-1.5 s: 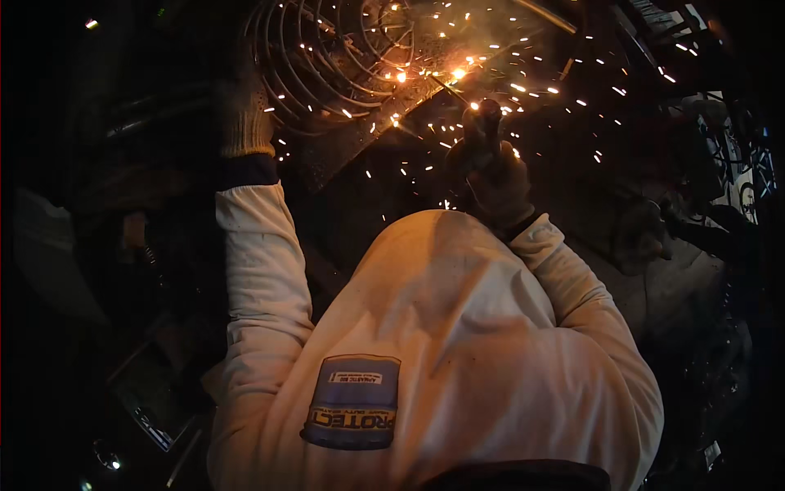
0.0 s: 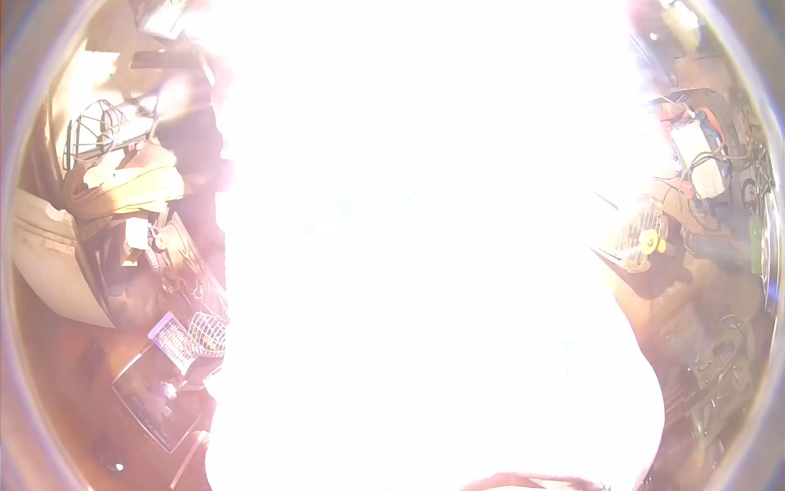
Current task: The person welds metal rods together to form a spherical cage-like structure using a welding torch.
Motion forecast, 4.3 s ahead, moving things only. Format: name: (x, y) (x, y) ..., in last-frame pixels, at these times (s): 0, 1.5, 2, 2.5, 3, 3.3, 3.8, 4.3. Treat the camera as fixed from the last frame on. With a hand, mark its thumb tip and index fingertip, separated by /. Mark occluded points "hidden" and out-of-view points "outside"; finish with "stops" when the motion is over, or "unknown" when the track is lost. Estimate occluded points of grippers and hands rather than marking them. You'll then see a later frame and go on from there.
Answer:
welding electrode holder: hidden (453, 138) (472, 138) (464, 143) (459, 147) (471, 146) (491, 145) (485, 151)
spherical metal rod cage: hidden (338, 58) (334, 60) (333, 61) (333, 65) (335, 65) (338, 64) (317, 52)
left hand: (259, 68)/(244, 47) (252, 43)/(249, 60) (244, 47)/(246, 60) (244, 48)/(238, 60) (243, 52)/(240, 61) (239, 56)/(241, 59) (261, 58)/(265, 59) (220, 60)/(244, 64)
right hand: (460, 168)/(460, 147) (464, 165)/(469, 144) (473, 175)/(479, 147) (468, 180)/(472, 155) (469, 184)/(469, 159) (460, 181)/(459, 162) (474, 181)/(483, 170) (482, 184)/(490, 157)

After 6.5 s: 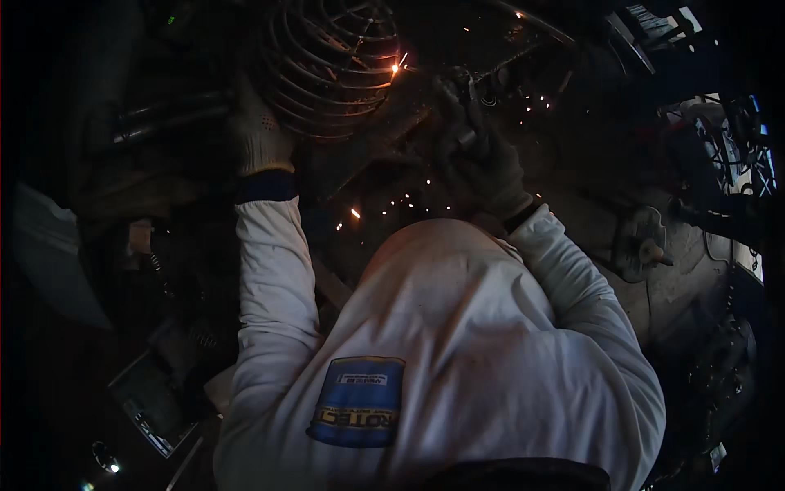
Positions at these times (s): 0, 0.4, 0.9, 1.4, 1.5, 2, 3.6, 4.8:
welding electrode holder: (459, 120) (446, 122) (466, 121) (444, 121) (446, 122) (449, 119) (464, 114) (442, 119)
left hand: (277, 86)/(247, 70) (236, 75)/(257, 77) (251, 83)/(257, 83) (231, 74)/(257, 78) (231, 74)/(258, 77) (238, 73)/(259, 75) (284, 88)/(255, 66) unknown
right hand: (462, 148)/(462, 127) (447, 156)/(461, 130) (457, 157)/(463, 139) (449, 155)/(463, 130) (450, 154)/(463, 129) (450, 152)/(459, 131) (456, 150)/(468, 127) (445, 151)/(461, 128)

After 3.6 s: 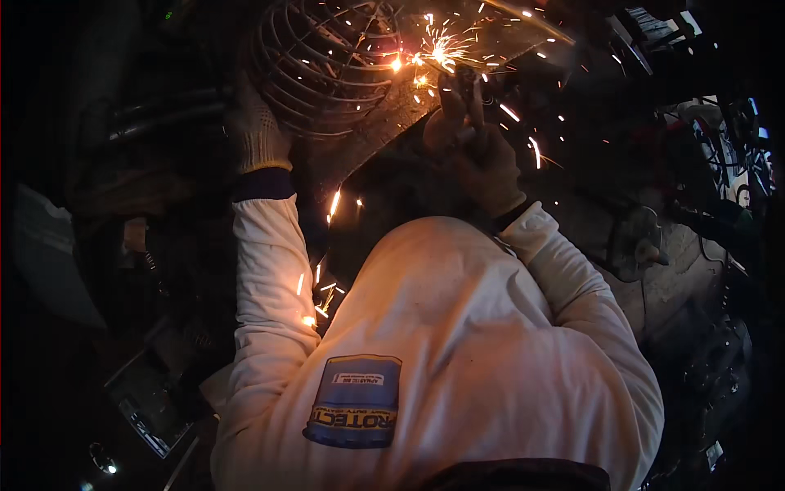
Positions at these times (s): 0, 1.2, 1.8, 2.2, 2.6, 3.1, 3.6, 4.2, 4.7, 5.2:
welding electrode holder: (459, 113) (437, 118) (469, 113) (445, 125) (439, 122) (449, 146) (455, 164) (474, 132) (461, 130) (454, 130)
right hand: (451, 150)/(463, 126) (439, 151)/(456, 127) (450, 151)/(457, 132) (444, 157)/(458, 131) (441, 157)/(457, 130) (450, 186)/(466, 156) (467, 204)/(479, 165) (489, 173)/(490, 141) (484, 161)/(472, 139) (479, 161)/(467, 138)

